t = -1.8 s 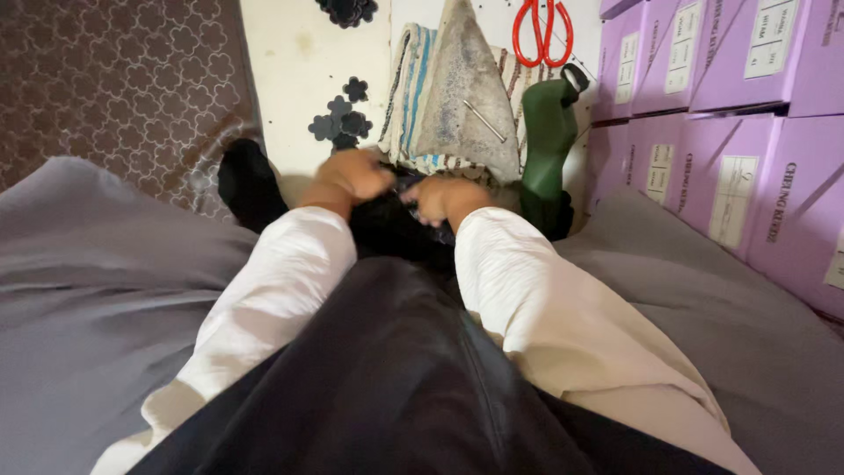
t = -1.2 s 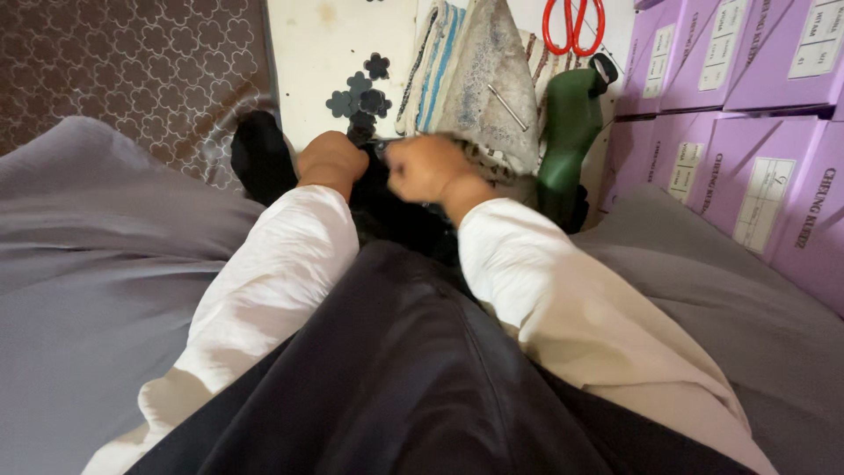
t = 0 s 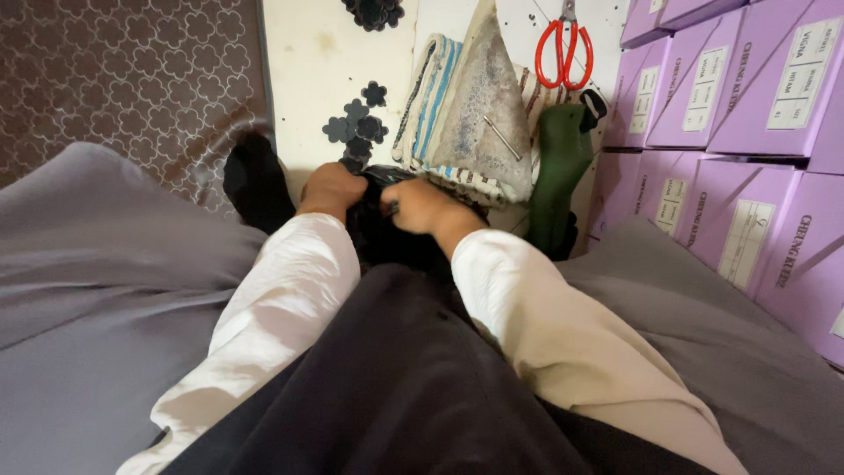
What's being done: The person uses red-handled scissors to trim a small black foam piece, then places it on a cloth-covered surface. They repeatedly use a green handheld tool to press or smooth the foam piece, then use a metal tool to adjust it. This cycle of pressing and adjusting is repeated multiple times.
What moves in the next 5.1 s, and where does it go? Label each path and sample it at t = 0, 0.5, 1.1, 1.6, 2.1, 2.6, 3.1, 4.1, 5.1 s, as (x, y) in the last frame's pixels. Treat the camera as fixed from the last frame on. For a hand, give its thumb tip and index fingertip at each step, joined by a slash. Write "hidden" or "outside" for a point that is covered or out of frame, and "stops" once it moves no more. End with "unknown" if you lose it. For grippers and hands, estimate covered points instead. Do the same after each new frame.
thin metal punch: (502, 139) (502, 139) (502, 139) (485, 124) (497, 117) (504, 97) (494, 100) (488, 99) (486, 99)
black foam flower piece: hidden hidden (366, 149) (453, 113) (497, 77) (490, 84) (486, 73) (480, 66) (480, 64)
black plastic bag: (390, 218) (399, 218) (449, 211) stops
handful of black foam flowers: (390, 207) (384, 135) (343, 108) stops
left hand: (358, 183)/(344, 181) (374, 192)/(364, 187) (356, 148)/(362, 160) (451, 118)/(449, 110) (479, 88)/(474, 61) (475, 97)/(480, 85) (476, 84)/(477, 71) (466, 85)/(456, 47) (454, 84)/(437, 40)
right hand: (395, 217)/(384, 209) (373, 147)/(371, 122) (416, 154)/(411, 151) (480, 137)/(478, 135) (528, 112)/(533, 104) (518, 74)/(518, 61) (518, 72)/(518, 71) (502, 68)/(505, 64) (497, 67)/(502, 62)

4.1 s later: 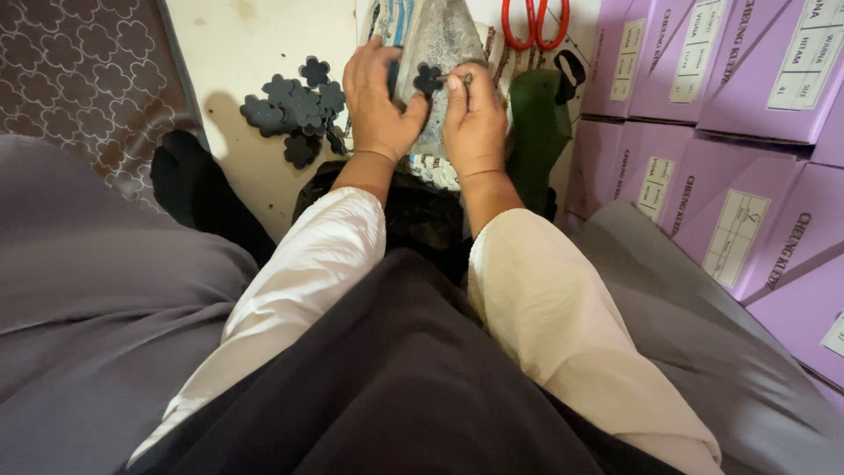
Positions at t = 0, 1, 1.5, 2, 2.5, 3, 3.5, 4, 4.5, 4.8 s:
left hand: (416, 94)/(398, 52) (403, 93)/(374, 42) (421, 83)/(377, 34) (422, 81)/(378, 32) (420, 79)/(375, 32) (419, 78)/(374, 29) (410, 81)/(372, 29) (419, 77)/(373, 26) (405, 81)/(383, 34) (442, 74)/(444, 52)
right hand: (455, 79)/(458, 74) (448, 78)/(454, 73) (451, 76)/(459, 71) (465, 65)/(469, 62) (452, 73)/(460, 69) (448, 72)/(456, 68) (451, 70)/(458, 66) (447, 74)/(454, 68) (446, 76)/(454, 72) (439, 75)/(446, 69)

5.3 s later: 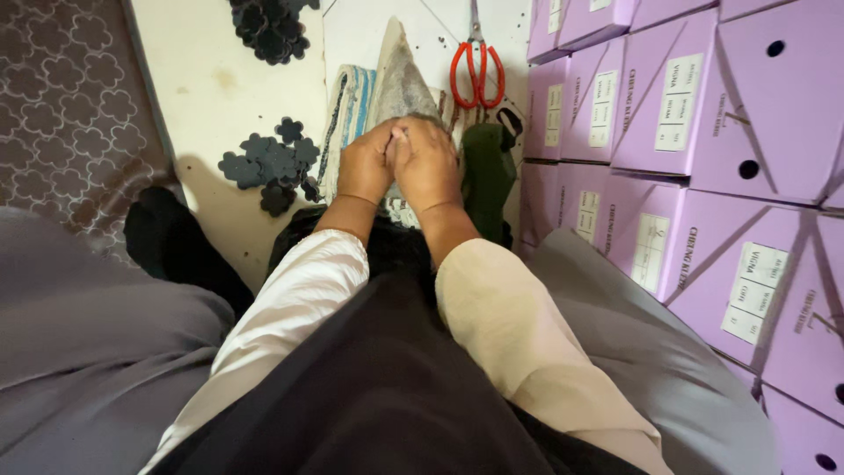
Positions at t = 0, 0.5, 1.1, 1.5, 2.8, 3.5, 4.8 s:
thin metal punch: (409, 132) (400, 127) (399, 141) (393, 148) (391, 142) (390, 148) hidden
green plastic shoe last: (488, 174) (486, 164) (497, 148) (412, 137) (419, 130) (435, 113) (405, 143)
left hand: (400, 132)/(405, 118) (400, 130)/(401, 120) (401, 143)/(402, 133) (396, 147)/(397, 133) (394, 142)/(394, 134) stops
right hand: (397, 132)/(399, 125) (466, 167)/(500, 176) (467, 170)/(490, 154) (407, 189)/(439, 154) (401, 183)/(434, 149) (411, 183)/(487, 148) (398, 197)/(426, 156)

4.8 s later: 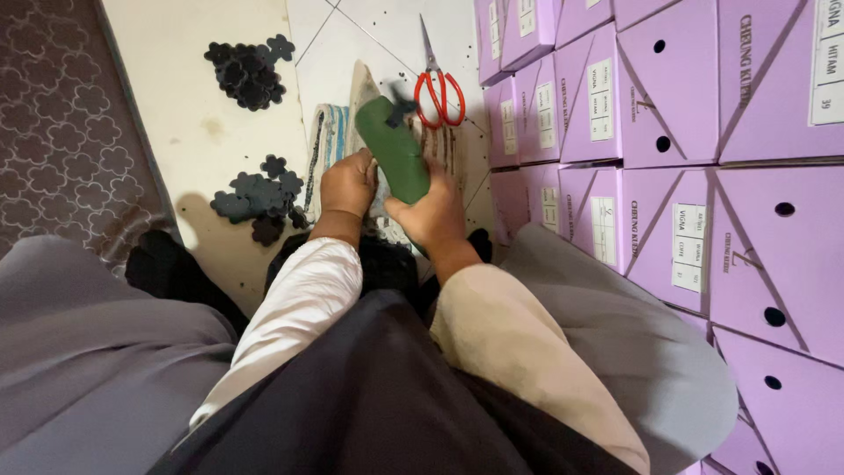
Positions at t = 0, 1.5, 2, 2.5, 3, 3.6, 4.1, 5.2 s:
thin metal punch: hidden (372, 153) (376, 153) (380, 153) (370, 125) (383, 121) (383, 116) (365, 100)
green plastic shoe last: (393, 149) (463, 181) (467, 190) stops
black foam flower piece: hidden hidden hidden (363, 155) (356, 113) (362, 104) (365, 100) (349, 77)
left hand: (379, 156)/(379, 150) (373, 159)/(376, 148) (371, 164)/(368, 138) (348, 175)/(350, 157) (353, 114)/(350, 108) (360, 113)/(354, 105) (365, 113)/(357, 106) (340, 86)/(339, 79)
right hand: (392, 195)/(411, 159) (441, 189)/(462, 180) (372, 166)/(362, 133) (382, 154)/(378, 146) (383, 138)/(379, 129) (391, 132)/(396, 126) (394, 117)/(384, 141) (377, 108)/(365, 130)

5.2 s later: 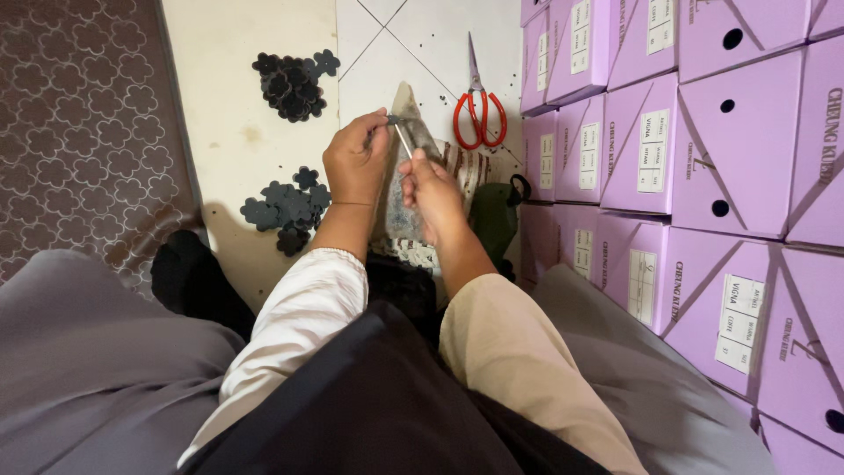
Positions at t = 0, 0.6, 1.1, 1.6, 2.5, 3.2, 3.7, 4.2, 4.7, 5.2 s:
thin metal punch: (405, 141) (451, 166) (458, 174) (456, 173) (451, 206) (455, 198) (458, 202) (458, 194) (451, 194) (435, 181)
black foam flower piece: (392, 120) (355, 80) (353, 111) hidden hidden hidden hidden hidden hidden hidden
black foam flower piece: hidden hidden hidden hidden (255, 229) (270, 223) (347, 203) (426, 182) (417, 191) (404, 191)
left hand: (382, 127)/(382, 121) (358, 94)/(341, 82) (354, 114)/(344, 113) (294, 162)/(282, 157) (260, 228)/(251, 230) (273, 219)/(259, 213) (276, 193)/(280, 210) (419, 188)/(429, 175) (407, 195)/(409, 179) (399, 188)/(399, 184)
right hand: (417, 150)/(402, 171) (450, 176)/(437, 187) (451, 177)/(437, 190) (450, 182)/(438, 194) (444, 214)/(435, 224) (449, 207)/(439, 218) (451, 208)/(443, 217) (451, 198)/(443, 212) (451, 202)/(458, 199) (437, 185)/(439, 177)

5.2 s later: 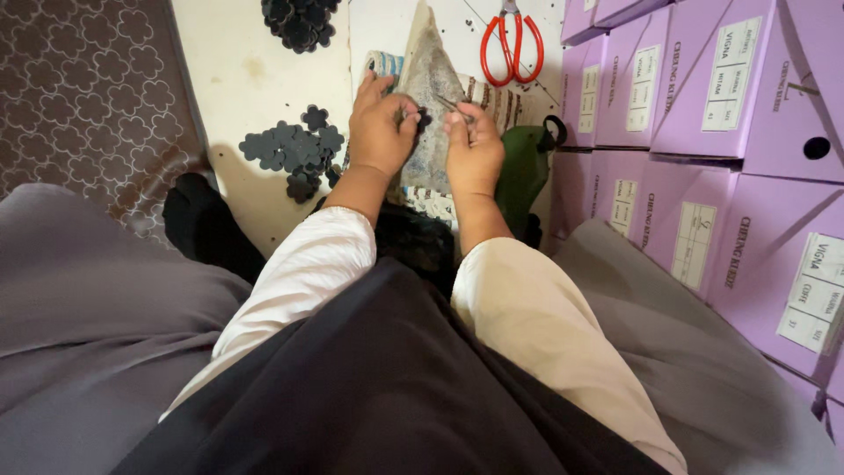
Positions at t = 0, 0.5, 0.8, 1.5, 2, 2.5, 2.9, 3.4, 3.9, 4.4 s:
thin metal punch: (451, 106) (437, 112) (444, 122) (437, 122) (436, 122) (434, 122) (436, 115) (433, 116) (430, 116) (430, 110)
left hand: (411, 116)/(410, 111) (405, 123)/(377, 87) (412, 123)/(378, 86) (413, 125)/(372, 89) (404, 125)/(361, 89) (410, 124)/(368, 84) (392, 116)/(360, 84) (412, 120)/(365, 79) (409, 120)/(365, 80) (374, 103)/(367, 84)
right hand: (453, 111)/(457, 101) (445, 108)/(444, 103) (441, 123)/(444, 118) (435, 124)/(437, 119) (438, 124)/(443, 120) (433, 126)/(437, 119) (437, 120)/(442, 113) (436, 122)/(439, 116) (433, 120)/(436, 114) (425, 111)/(430, 104)

